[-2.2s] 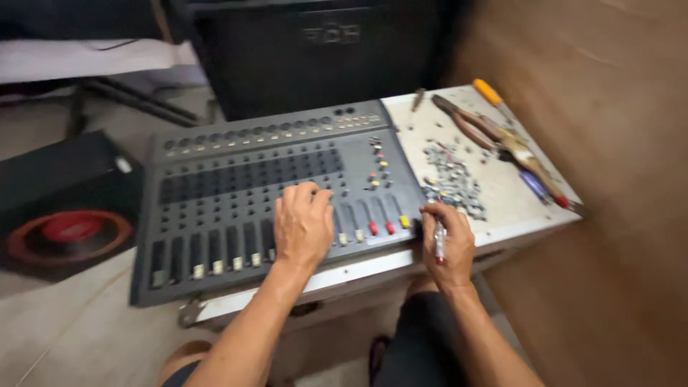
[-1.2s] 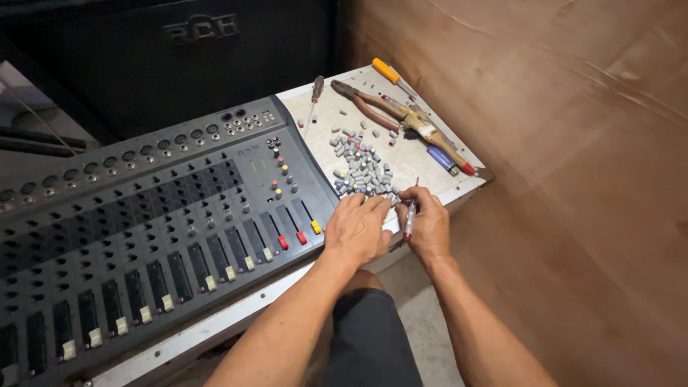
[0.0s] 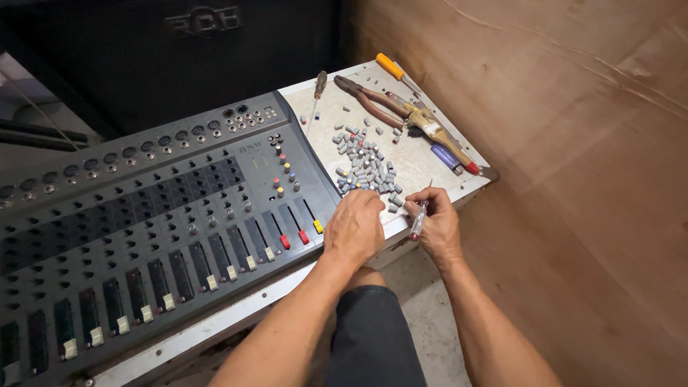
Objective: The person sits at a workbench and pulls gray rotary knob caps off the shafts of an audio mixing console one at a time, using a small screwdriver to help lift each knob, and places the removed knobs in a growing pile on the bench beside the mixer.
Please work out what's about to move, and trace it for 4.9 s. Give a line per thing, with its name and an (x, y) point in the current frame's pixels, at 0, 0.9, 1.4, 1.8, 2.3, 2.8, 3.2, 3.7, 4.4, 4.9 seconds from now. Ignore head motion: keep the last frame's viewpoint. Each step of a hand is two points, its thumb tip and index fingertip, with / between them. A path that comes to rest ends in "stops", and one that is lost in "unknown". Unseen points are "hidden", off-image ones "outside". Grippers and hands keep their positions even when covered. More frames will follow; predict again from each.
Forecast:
clear tester screwdriver with red cap: (421, 213) (382, 204) (379, 215) (335, 218) (159, 284) (60, 309) (20, 318) (76, 292) (62, 303) (50, 308)
gray knob cap: hidden hidden hidden (320, 200) (126, 276) (14, 302) outside outside outside outside
left hand: (373, 218)/(381, 210) (367, 220)/(354, 207) (352, 238)/(341, 220) (283, 245)/(276, 231) (123, 290)/(116, 276) (9, 319)/outside outside outside outside outside
right hand: (407, 205)/(415, 198) (373, 197)/(383, 190) (367, 207)/(378, 199) (315, 205)/(328, 197) (134, 278)/(143, 265) (36, 301)/(36, 293) outside (34, 286)/(44, 276) (25, 302)/(40, 293) (13, 308)/(20, 301)

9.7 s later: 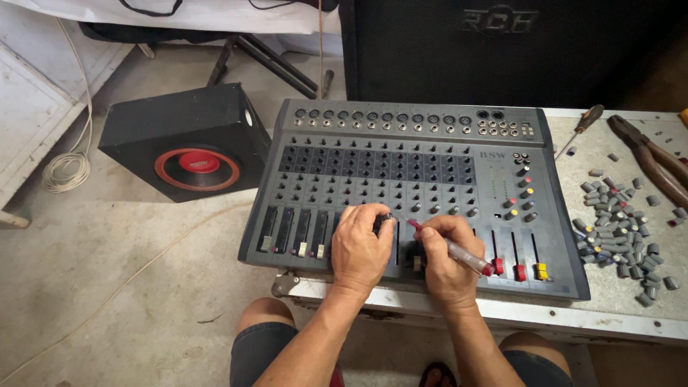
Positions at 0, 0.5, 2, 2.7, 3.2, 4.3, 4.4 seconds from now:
gray knob cap: (387, 216) (394, 212) (388, 212) (390, 207) (398, 214) (412, 206) (411, 206)
left hand: (391, 219)/(385, 211) (396, 217)/(392, 204) (392, 217)/(388, 205) (392, 211)/(391, 202) (403, 223)/(396, 207) (415, 211)/(410, 204) (413, 211)/(409, 204)
right hand: (427, 229)/(425, 230) (424, 227)/(425, 227) (423, 227)/(423, 227) (425, 226)/(427, 225) (436, 227)/(438, 226) (433, 222)/(436, 220) (433, 224)/(437, 221)

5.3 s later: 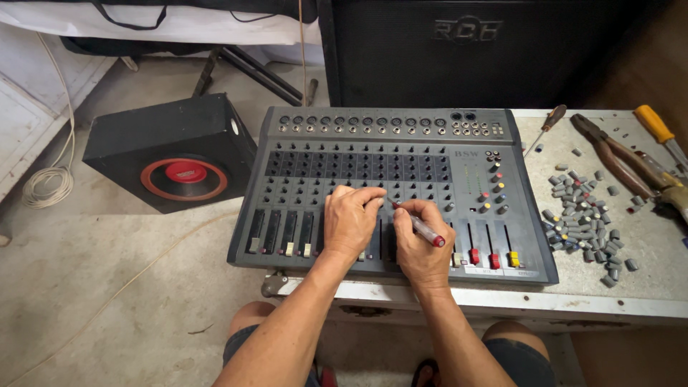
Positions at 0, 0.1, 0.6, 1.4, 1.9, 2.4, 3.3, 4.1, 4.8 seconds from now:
right hand: (400, 208)/(404, 208) (401, 209)/(404, 209) (401, 211)/(404, 209) (401, 211)/(404, 209) (401, 211)/(405, 209) (414, 211)/(418, 208) (407, 208)/(412, 207) stops

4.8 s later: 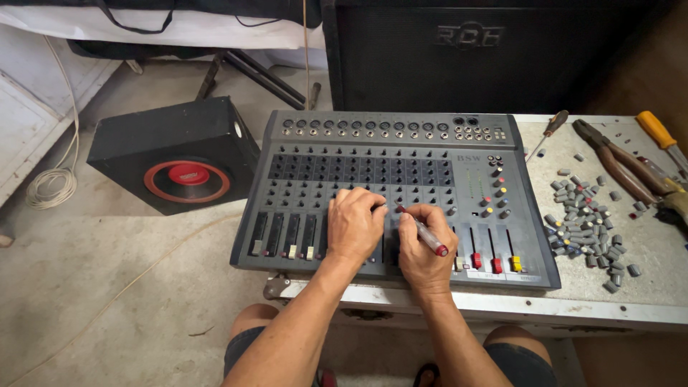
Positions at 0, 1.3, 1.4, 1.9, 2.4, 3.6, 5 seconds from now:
clear tester screwdriver with red cap: (420, 228) (420, 223) (421, 222) (420, 222) (403, 214) (505, 268) (661, 366)
gray knob cap: (383, 205) (381, 200) (380, 202) (380, 200) (377, 201) (362, 210) hidden
left hand: (385, 210)/(382, 204) (381, 197)/(378, 200) (375, 190)/(375, 193) (384, 203)/(380, 198) (380, 207)/(377, 198) (363, 213)/(361, 208) (587, 323)/(594, 314)
right hand: (406, 214)/(411, 212) (406, 207)/(409, 206) (407, 206)/(410, 205) (407, 205)/(412, 204) (392, 203)/(402, 195) (487, 243)/(491, 232) (649, 342)/(661, 335)

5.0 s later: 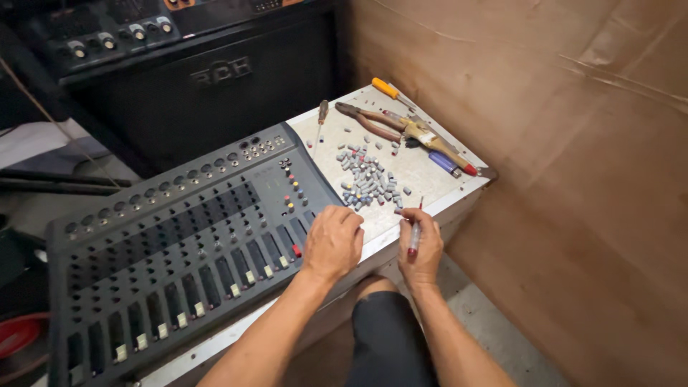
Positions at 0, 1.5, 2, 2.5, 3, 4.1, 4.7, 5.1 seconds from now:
clear tester screwdriver with red cap: (416, 231) (406, 199) (388, 200) (383, 200) (384, 203) (392, 215) (268, 267) (205, 295)
gray knob cap: hidden hidden (373, 187) (367, 182) (370, 182) (318, 209) (203, 268) (142, 297)
left hand: (360, 232)/(360, 224) (361, 189)/(364, 188) (368, 192)/(367, 189) (367, 190)/(366, 170) (366, 190)/(369, 175) (323, 210)/(319, 205) (212, 269)/(205, 265) (151, 299)/(144, 296)
right hand: (404, 221)/(406, 212) (392, 194)/(398, 184) (375, 199)/(379, 188) (370, 194)/(375, 188) (372, 195)/(375, 189) (374, 210)/(381, 201) (246, 260)/(252, 255) (182, 292)/(189, 285)

